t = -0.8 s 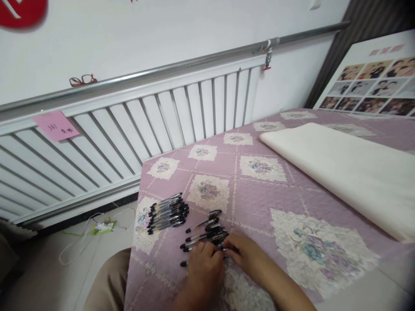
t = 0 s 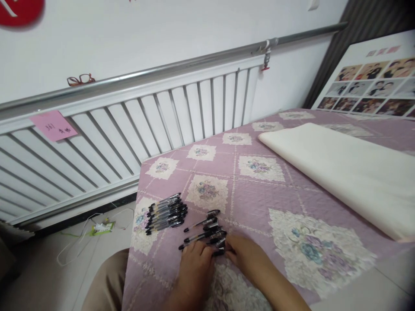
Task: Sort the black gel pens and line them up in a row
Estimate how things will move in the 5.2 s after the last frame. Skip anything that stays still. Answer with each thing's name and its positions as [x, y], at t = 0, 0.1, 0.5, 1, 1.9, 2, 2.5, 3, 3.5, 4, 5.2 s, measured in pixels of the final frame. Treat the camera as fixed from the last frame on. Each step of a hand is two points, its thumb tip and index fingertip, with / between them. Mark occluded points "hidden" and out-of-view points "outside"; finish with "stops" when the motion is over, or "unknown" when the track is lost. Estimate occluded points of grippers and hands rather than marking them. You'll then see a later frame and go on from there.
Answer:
black gel pen: [206, 252] [206, 252] [167, 225] [167, 226] [162, 227] stops
black gel pen: hidden hidden [201, 244] [200, 240] [200, 206] [200, 204] [198, 205] [200, 203] [196, 201] [200, 204] [196, 210]
left hand: [210, 257]/[215, 254] [210, 257]/[215, 253] [171, 229]/[174, 223] [164, 223]/[166, 220] [181, 213]/[176, 203] [187, 208]/[186, 201] [195, 204]/[197, 203] [196, 200]/[198, 200] [196, 200]/[197, 201] [203, 203]/[205, 208] [193, 195]/[191, 201]
right hand: [230, 252]/[227, 253] [230, 250]/[229, 253] [222, 239]/[222, 243] [213, 232]/[212, 236] [207, 212]/[204, 211] [207, 210]/[205, 210] [202, 207]/[199, 206] [205, 209]/[202, 204] [200, 210]/[199, 206] [204, 211]/[202, 220] [198, 220]/[197, 220]

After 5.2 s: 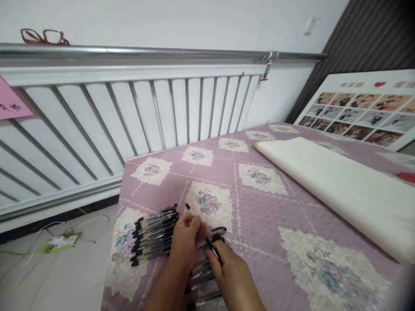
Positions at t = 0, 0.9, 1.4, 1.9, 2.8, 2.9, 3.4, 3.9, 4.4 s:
black gel pen: [204, 234] [208, 218] [212, 232] stops
left hand: [202, 215]/[197, 221] [195, 213]/[183, 202] [219, 233]/[224, 230] [219, 236]/[225, 234] stops
right hand: [207, 248]/[204, 246] [223, 235]/[222, 247] [227, 234]/[224, 241] [227, 233]/[226, 243] [228, 234]/[228, 244] [227, 235]/[227, 242] [228, 232]/[231, 246] [228, 233]/[227, 235] [227, 234]/[226, 233]

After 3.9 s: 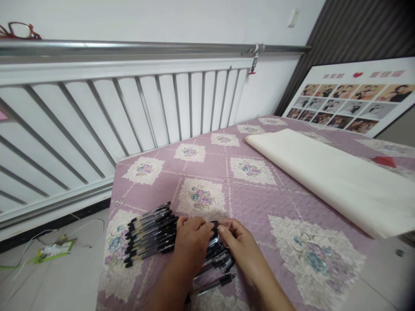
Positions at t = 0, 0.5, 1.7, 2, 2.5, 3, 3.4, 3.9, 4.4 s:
left hand: [209, 228]/[216, 226] [209, 228]/[215, 227] [210, 234]/[215, 231] [208, 233]/[212, 232] [201, 225]/[205, 223] [202, 225]/[207, 225] [202, 227]/[205, 227] [192, 231]/[195, 228] [194, 228]/[198, 226]
right hand: [219, 225]/[218, 228] [218, 227]/[217, 225] [218, 228]/[212, 226] [215, 228]/[210, 225] [219, 222]/[215, 220] [218, 221]/[212, 218] [215, 221]/[209, 219] [216, 218]/[212, 210] [218, 212]/[214, 209]

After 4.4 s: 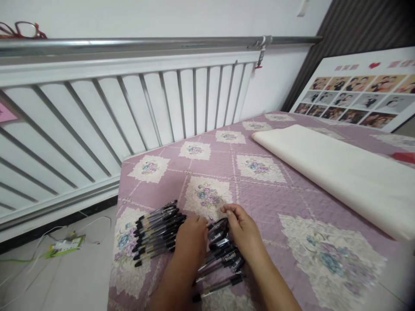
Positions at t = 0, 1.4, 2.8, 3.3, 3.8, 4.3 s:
black gel pen: [157, 254] [160, 249] [169, 239] [170, 238] [186, 236] [196, 229]
black gel pen: [209, 230] [197, 240] hidden hidden hidden hidden
left hand: [202, 227]/[206, 225] [165, 252]/[168, 251] [175, 238]/[178, 237] [179, 233]/[185, 228] [187, 236]/[191, 234] [187, 237]/[191, 239]
right hand: [228, 211]/[223, 208] [197, 228]/[193, 229] [191, 230]/[187, 226] [189, 229]/[187, 227] [191, 225]/[189, 226] [206, 216]/[210, 215]

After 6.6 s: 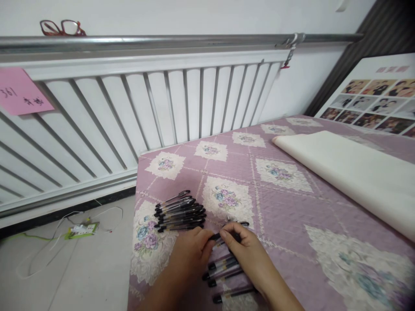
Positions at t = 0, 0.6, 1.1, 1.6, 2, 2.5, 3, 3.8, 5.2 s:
black gel pen: [220, 235] [221, 234] [220, 233] [220, 233] [227, 235] [234, 228] [230, 224] [231, 224] [224, 229]
left hand: [210, 240]/[214, 238] [210, 239]/[215, 239] [209, 240]/[219, 230] [208, 237]/[216, 234] [210, 239]/[217, 235] [225, 221]/[229, 218] [223, 223]/[225, 222] [219, 217]/[223, 214] [192, 230]/[196, 227]
right hand: [221, 231]/[221, 236] [226, 229]/[224, 227] [223, 229]/[220, 227] [238, 221]/[234, 219] [244, 221]/[242, 219] [245, 225]/[236, 222] [236, 226]/[228, 222] [241, 216]/[235, 213] [243, 216]/[239, 214]

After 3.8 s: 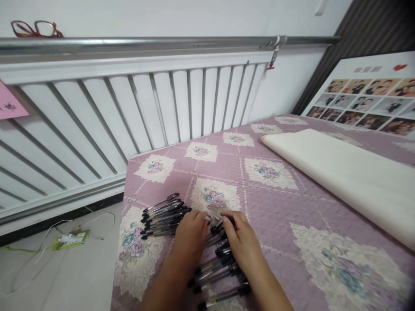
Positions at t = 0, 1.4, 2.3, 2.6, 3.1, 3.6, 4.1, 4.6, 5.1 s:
black gel pen: [211, 227] [203, 231] stops
black gel pen: [163, 228] [167, 228] [186, 230] [189, 229] [190, 236] [195, 238] [197, 240] [198, 244] [199, 228]
left hand: [205, 219]/[209, 216] [178, 234]/[183, 231] [184, 215]/[181, 209] [188, 225]/[189, 216] [196, 231]/[198, 234] [200, 241]/[201, 247] [200, 243]/[205, 246] [203, 247]/[208, 258] [186, 224]/[187, 217]
right hand: [225, 217]/[220, 214] [226, 217]/[223, 215] [197, 237]/[193, 235] [195, 239]/[192, 238] [206, 227]/[205, 232] [205, 229]/[206, 236] [203, 228]/[206, 234] [206, 234]/[206, 237] [212, 228]/[213, 225]

